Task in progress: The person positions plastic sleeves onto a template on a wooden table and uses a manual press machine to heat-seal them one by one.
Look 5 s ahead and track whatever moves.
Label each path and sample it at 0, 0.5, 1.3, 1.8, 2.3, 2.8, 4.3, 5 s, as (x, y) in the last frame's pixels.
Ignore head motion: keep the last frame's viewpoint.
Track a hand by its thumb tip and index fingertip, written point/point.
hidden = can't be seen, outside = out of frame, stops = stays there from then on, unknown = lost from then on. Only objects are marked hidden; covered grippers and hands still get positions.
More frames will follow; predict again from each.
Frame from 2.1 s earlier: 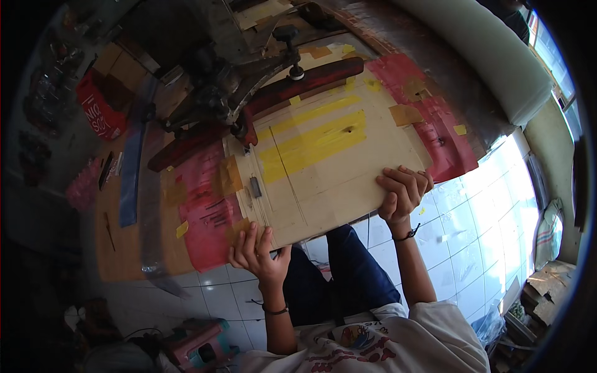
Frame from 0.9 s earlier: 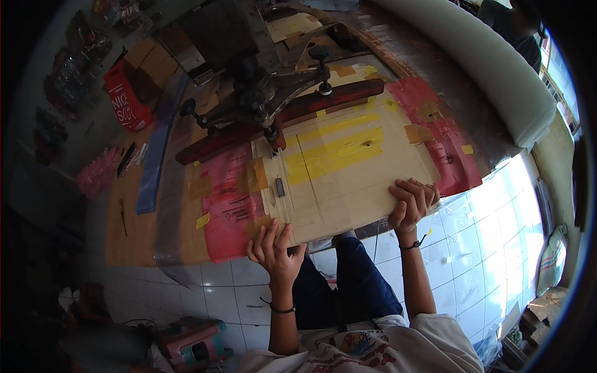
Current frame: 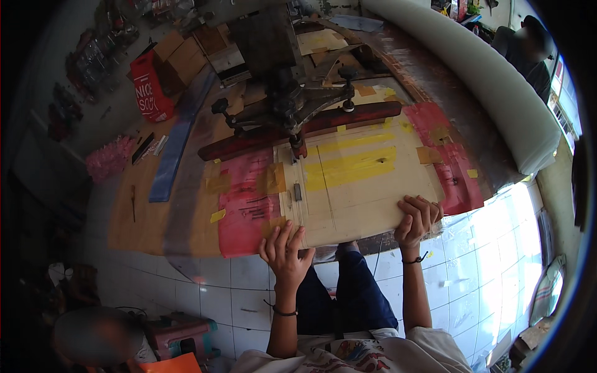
right hand: (408, 212)/(401, 204) (408, 212)/(401, 203) (407, 211)/(402, 202) (409, 207)/(402, 198) (410, 208)/(404, 199) (338, 170)/(339, 153) (344, 175)/(345, 160) (362, 150)/(368, 142)

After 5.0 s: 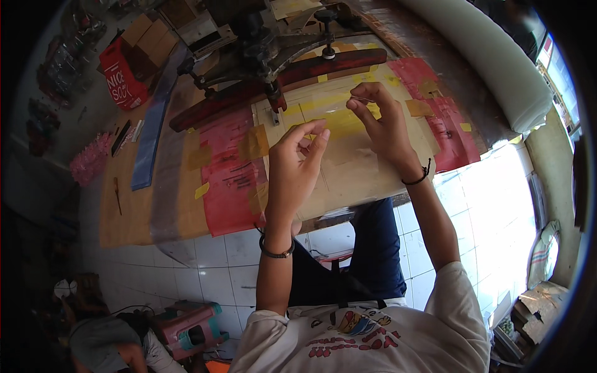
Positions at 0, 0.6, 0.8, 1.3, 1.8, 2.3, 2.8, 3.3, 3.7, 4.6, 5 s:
clear plastic sleeve: (347, 140) (349, 133) (348, 129) (348, 140) (343, 147) (338, 149) (334, 145) (332, 149) (334, 155) (342, 147) (333, 153)
left hand: (329, 136)/(320, 128) (322, 125)/(317, 103) (323, 128)/(312, 101) (315, 123)/(316, 109) (305, 126)/(308, 125) (303, 122)/(290, 100) (331, 185)/(326, 163) (322, 164)/(314, 144) (307, 171)/(286, 141) (278, 188)/(246, 153) (245, 194)/(216, 172)
right hand: (349, 102)/(354, 93) (365, 93)/(371, 75) (366, 92)/(371, 74) (372, 94)/(353, 90) (350, 115)/(350, 95) (348, 115)/(346, 93) (338, 115)/(334, 101) (333, 140)/(328, 127) (328, 131)/(324, 116) (328, 133)/(325, 111) (323, 132)/(321, 109)

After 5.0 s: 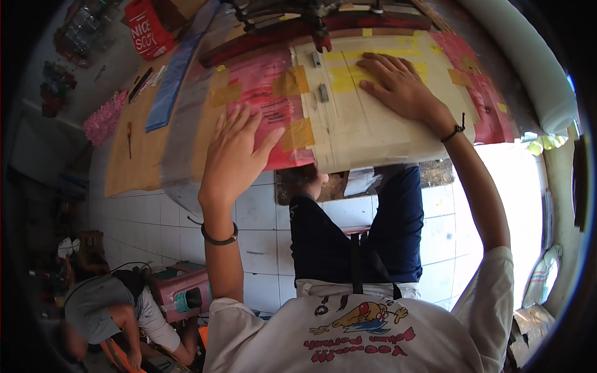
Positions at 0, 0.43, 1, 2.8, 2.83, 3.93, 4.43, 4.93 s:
clear plastic sleeve: (371, 110) (375, 112) (376, 108) (383, 102) (382, 102) (376, 106) stops
left hand: (276, 133)/(246, 109) (360, 108)/(345, 77) (361, 107)/(346, 78) (358, 98)/(342, 76) (358, 98)/(342, 76) (349, 100)/(335, 73) (345, 103)/(334, 75) (345, 105)/(336, 77)
right hand: (365, 83)/(365, 63) (343, 62)/(340, 45) (333, 61)/(325, 42) (338, 58)/(332, 45) (338, 58)/(333, 45) (348, 63)/(348, 47) (388, 98)/(379, 78) (387, 100)/(378, 83)

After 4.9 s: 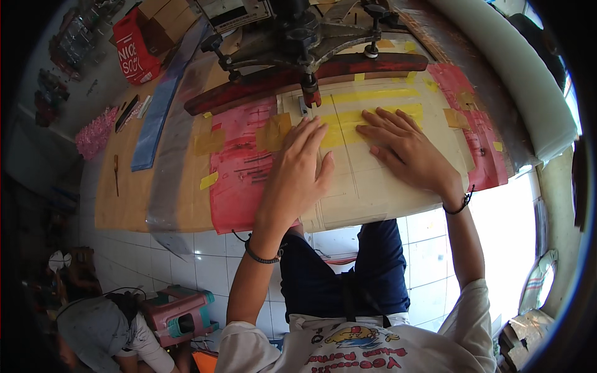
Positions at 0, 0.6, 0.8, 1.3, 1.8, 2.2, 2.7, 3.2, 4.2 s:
left hand: (331, 158)/(322, 125) (323, 169)/(321, 139) (322, 169)/(320, 139) (326, 172)/(321, 141) (327, 177)/(322, 144) (325, 179)/(324, 144) (323, 178)/(322, 144) (307, 167)/(306, 142) (301, 204)/(304, 182)
right hand: (376, 150)/(367, 130) (373, 143)/(366, 122) (371, 144)/(364, 123) (358, 137)/(353, 112) (357, 139)/(352, 114) (357, 140)/(352, 115) (354, 140)/(350, 116) (365, 137)/(358, 115) (399, 185)/(397, 173)

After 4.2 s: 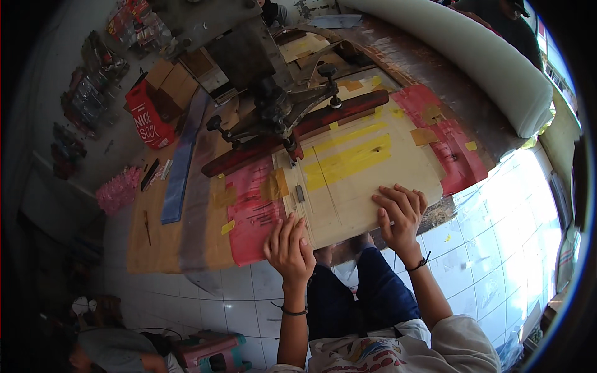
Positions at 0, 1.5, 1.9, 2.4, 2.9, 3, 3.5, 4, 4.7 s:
left hand: (301, 236)/(302, 219) (300, 237)/(300, 219) (302, 239)/(300, 221) (306, 240)/(303, 222) (304, 238)/(303, 219) (304, 238)/(303, 219) (302, 234)/(302, 217) (329, 231)/(316, 216) (329, 243)/(314, 226)
right hand: (380, 208)/(377, 198) (381, 208)/(377, 200) (383, 209)/(378, 202) (385, 207)/(381, 201) (339, 184)/(339, 161) (333, 189)/(332, 165) (331, 188)/(329, 165) (334, 189)/(332, 166) (404, 101)/(389, 93)

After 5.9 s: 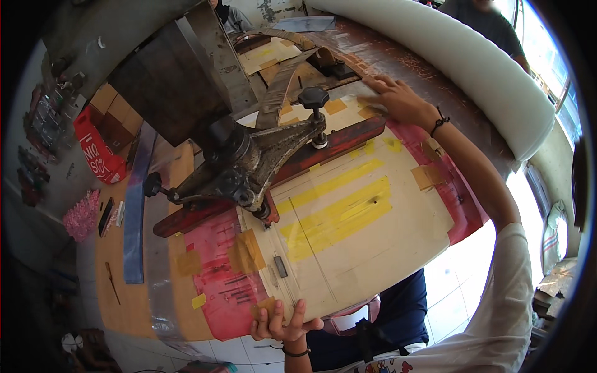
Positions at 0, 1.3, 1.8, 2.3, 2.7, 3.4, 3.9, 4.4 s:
left hand: (320, 323)/(299, 302) (313, 324)/(296, 303) (314, 323)/(296, 303) (322, 322)/(303, 303) (319, 319)/(302, 301) (319, 301)/(300, 284) stops
right hand: (384, 105)/(363, 96) (335, 101)/(323, 103) (306, 104)/(287, 108) (292, 94)/(278, 91) (289, 96)/(275, 88) (407, 130)/(383, 121) (409, 156)/(397, 138) (360, 247)/(355, 227)

